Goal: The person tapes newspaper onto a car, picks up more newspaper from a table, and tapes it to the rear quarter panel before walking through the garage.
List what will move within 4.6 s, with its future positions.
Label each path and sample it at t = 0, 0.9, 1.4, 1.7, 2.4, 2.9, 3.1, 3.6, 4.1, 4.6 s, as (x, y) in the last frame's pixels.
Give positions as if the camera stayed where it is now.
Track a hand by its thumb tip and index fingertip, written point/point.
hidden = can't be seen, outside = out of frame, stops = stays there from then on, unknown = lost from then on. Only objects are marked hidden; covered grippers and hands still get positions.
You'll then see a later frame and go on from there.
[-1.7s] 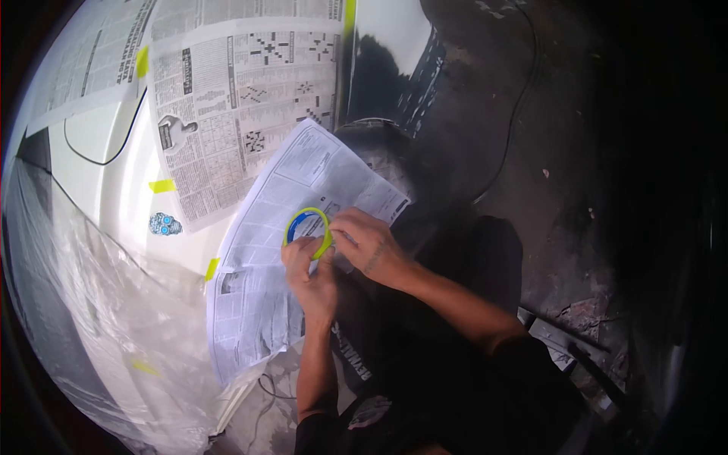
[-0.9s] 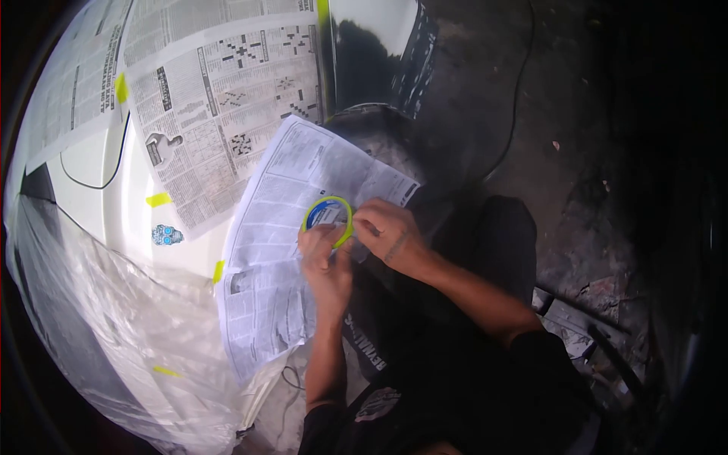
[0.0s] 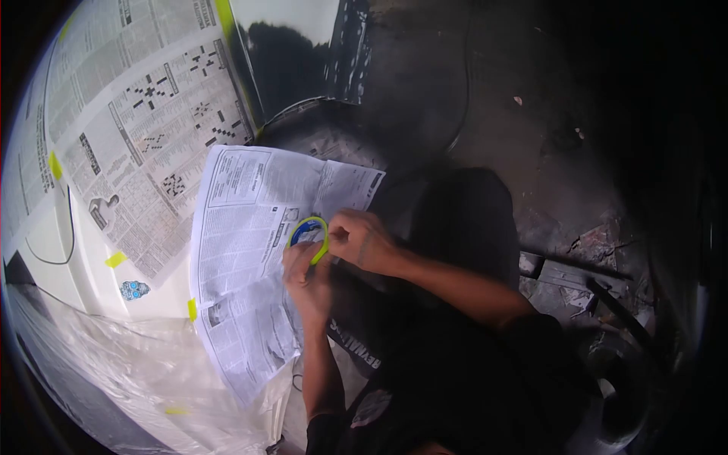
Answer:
roll of yellow masking tape: (308, 240) (348, 215) (358, 219) (369, 207) (377, 187) (367, 183) (368, 184) (364, 183) (358, 182) (349, 181)
bluish-white newspaper sheet: (262, 245) (262, 245) (262, 245) (262, 245) (243, 239) (244, 239) (244, 239) (247, 233) (255, 231) (262, 245)
piece of yellow tape: hidden hidden (349, 207) (360, 196) (364, 163) (357, 162) (360, 163) stops
left hand: (328, 253)/(322, 241) (336, 224)/(333, 226) (336, 207)/(334, 207) (344, 200)/(337, 190) (343, 185)/(349, 168) (349, 182)/(357, 163) (351, 179)/(356, 161) (353, 177)/(357, 159) (362, 180)/(366, 161) (350, 201)/(345, 187)
right hand: (333, 230)/(336, 224) (358, 215)/(359, 212) (352, 212)/(350, 205) (364, 198)/(363, 195) (366, 165)/(366, 166) (357, 163)/(358, 162) (357, 160)/(361, 161) (358, 180)/(366, 163) (376, 179)/(380, 174) (371, 181)/(367, 170)

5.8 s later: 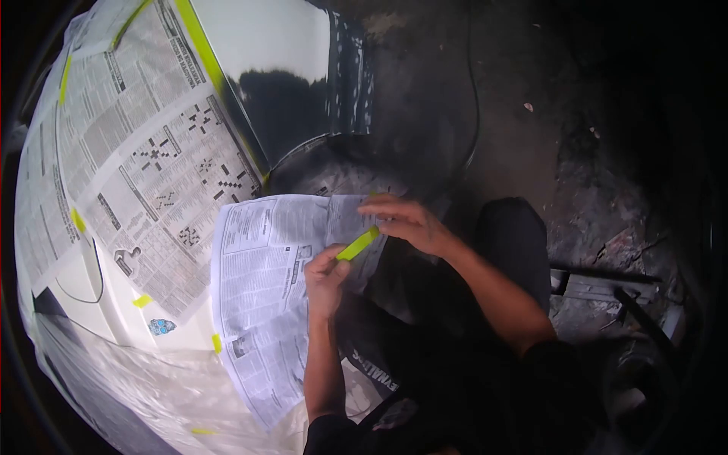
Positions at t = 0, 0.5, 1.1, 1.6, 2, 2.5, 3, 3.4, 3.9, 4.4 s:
roll of yellow masking tape: (357, 245) (368, 227) (372, 250) (360, 231) (345, 216) (342, 212) (335, 212) (327, 213) (318, 223) (317, 226)
piece of yellow tape: hidden hidden (352, 228) (338, 204) (325, 190) stops
left hand: (349, 259)/(349, 246) (361, 235)/(354, 231) (341, 228)/(339, 228) (322, 221)/(322, 201) (318, 216)/(318, 193) (317, 210)/(316, 186) (320, 209)/(317, 186) (331, 231)/(325, 216) (342, 238)/(334, 229) (341, 236)/(334, 229)
right hand: (379, 223)/(373, 216) (375, 232)/(374, 225) (356, 228)/(355, 226) (345, 204)/(345, 204) (329, 189)/(329, 190) (323, 189)/(328, 186) (342, 188)/(349, 185) (349, 215)/(338, 203) (350, 225)/(349, 217) (351, 224)/(353, 218)

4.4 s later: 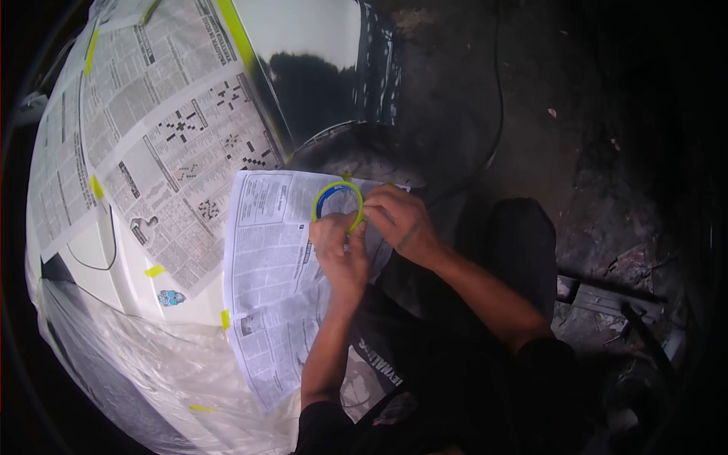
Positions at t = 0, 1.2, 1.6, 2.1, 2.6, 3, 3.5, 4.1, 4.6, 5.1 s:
roll of yellow masking tape: (338, 208) (369, 203) (321, 227) (318, 228) (312, 235) (316, 236) (317, 236) (336, 220) (377, 218) (341, 226)
piece of yellow tape: hidden (315, 210) (283, 182) (281, 171) hidden hidden hidden hidden (278, 168) (278, 168)
left hand: (361, 220)/(355, 212) (306, 215)/(304, 215) (276, 186)/(276, 181) (284, 169)/(281, 170) (287, 174)/(286, 171) (285, 176)/(284, 160) (284, 173)/(280, 158) (274, 163)/(266, 157) (338, 207)/(337, 192) (352, 247)/(348, 237)
right hand: (372, 208)/(375, 203) (374, 193)/(369, 197) (306, 200)/(298, 173) (308, 200)/(299, 172) (304, 203)/(289, 168) (304, 202)/(289, 169) (306, 204)/(291, 168) (336, 199)/(328, 176) (392, 221)/(369, 197) (368, 230)/(364, 220)

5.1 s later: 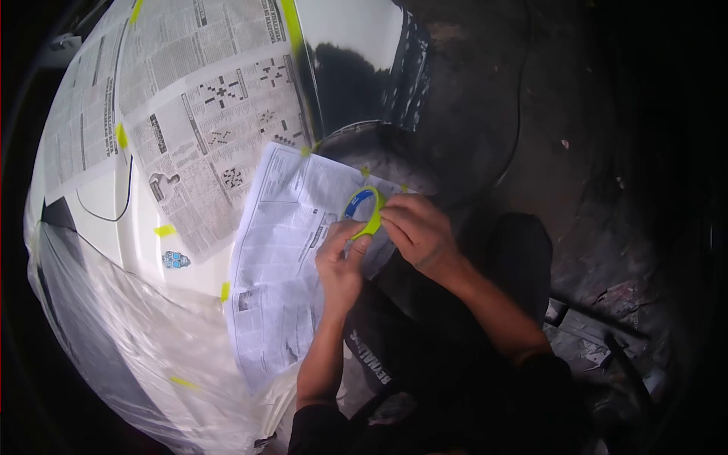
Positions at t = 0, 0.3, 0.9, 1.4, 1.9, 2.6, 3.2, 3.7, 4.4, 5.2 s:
roll of yellow masking tape: (363, 213) (347, 224) (345, 235) (346, 221) (351, 208) (336, 211) (294, 164) (287, 160) (305, 230) (280, 277)
piece of yellow tape: hidden hidden hidden hidden hidden (306, 191) (266, 153) (255, 151) stops
left hand: (369, 235)/(366, 225) (369, 242)/(365, 233) (352, 247)/(349, 238) (327, 229)/(322, 217) (327, 229)/(326, 231) (287, 213)/(280, 204) (271, 165)/(262, 171) (252, 156)/(260, 179) (306, 248)/(301, 226) (306, 288)/(295, 278)
right hand: (388, 220)/(387, 210) (379, 230)/(377, 221) (373, 230)/(372, 224) (360, 234)/(353, 223) (370, 204)/(367, 206) (319, 187)/(320, 184) (263, 145)/(268, 138) (257, 139)/(268, 133) (309, 230)/(290, 224) (301, 269)/(294, 262)

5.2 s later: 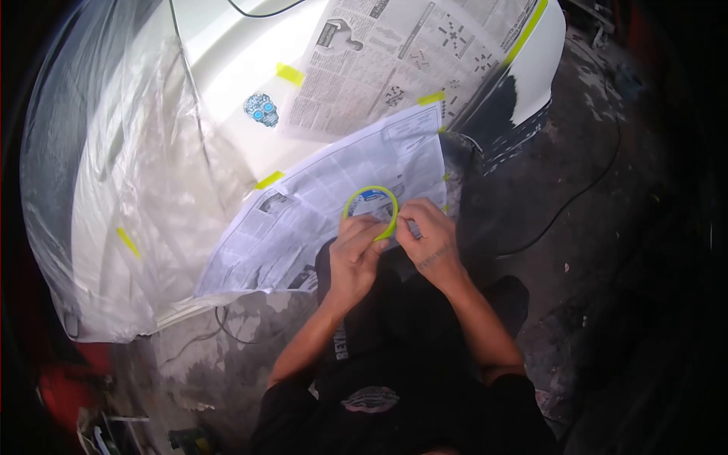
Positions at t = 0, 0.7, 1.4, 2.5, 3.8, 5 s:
roll of yellow masking tape: (371, 213) (364, 245) (400, 205) hidden (337, 229) (330, 258)
piece of yellow tape: hidden hidden (347, 224) (323, 146) stops
left hand: (387, 239)/(385, 223) (353, 253)/(360, 240) (340, 226)/(338, 227) (315, 148)/(306, 147) (355, 252)/(353, 239) (332, 276)/(330, 266)
right hand: (401, 220)/(402, 210) (392, 228)/(383, 218) (403, 205)/(398, 202) (363, 180)/(344, 142) (366, 229)/(367, 221) (356, 252)/(353, 248)

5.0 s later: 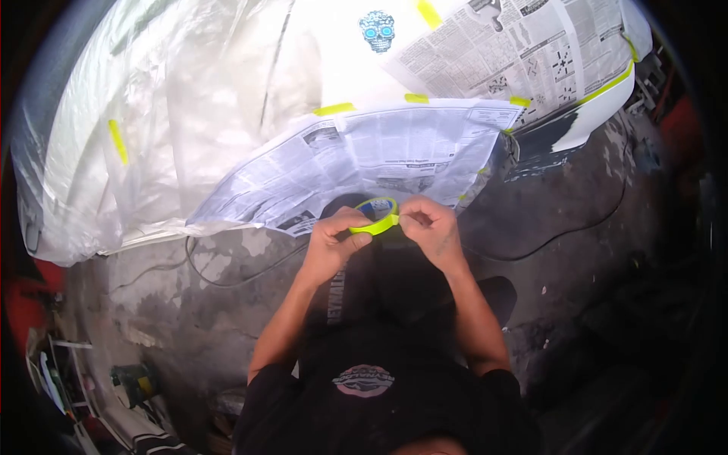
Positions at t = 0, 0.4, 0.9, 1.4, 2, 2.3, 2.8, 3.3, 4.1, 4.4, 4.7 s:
roll of yellow masking tape: (374, 216) (373, 216) (368, 204) (264, 201) (263, 193) (261, 191) (261, 193) (258, 202) (276, 210) (303, 218) (342, 207)
bluish-white newspaper sheet: (364, 159) (364, 159) (364, 159) (339, 161) (340, 158) (340, 158) (347, 157) stops
piece of yellow tape: hidden hidden (290, 220) (187, 171) (179, 158) (179, 159) (181, 165) stops
left hand: (371, 236)/(372, 225) (359, 227)/(354, 210) (272, 218)/(274, 220) (187, 172)/(182, 169) (181, 157)/(175, 158) (180, 157)/(175, 160) (167, 164)/(167, 169) (269, 215)/(261, 199) (306, 226)/(298, 214) (311, 232)/(304, 216) (307, 232)/(313, 204)
right hand: (404, 218)/(403, 213) (381, 228)/(377, 226) (370, 192)/(365, 196) (245, 178)/(220, 148) (248, 169)/(220, 149) (248, 168)/(220, 148) (249, 171)/(223, 150) (273, 196)/(262, 184) (304, 210)/(302, 202) (320, 215)/(328, 213) (378, 205)/(367, 202)

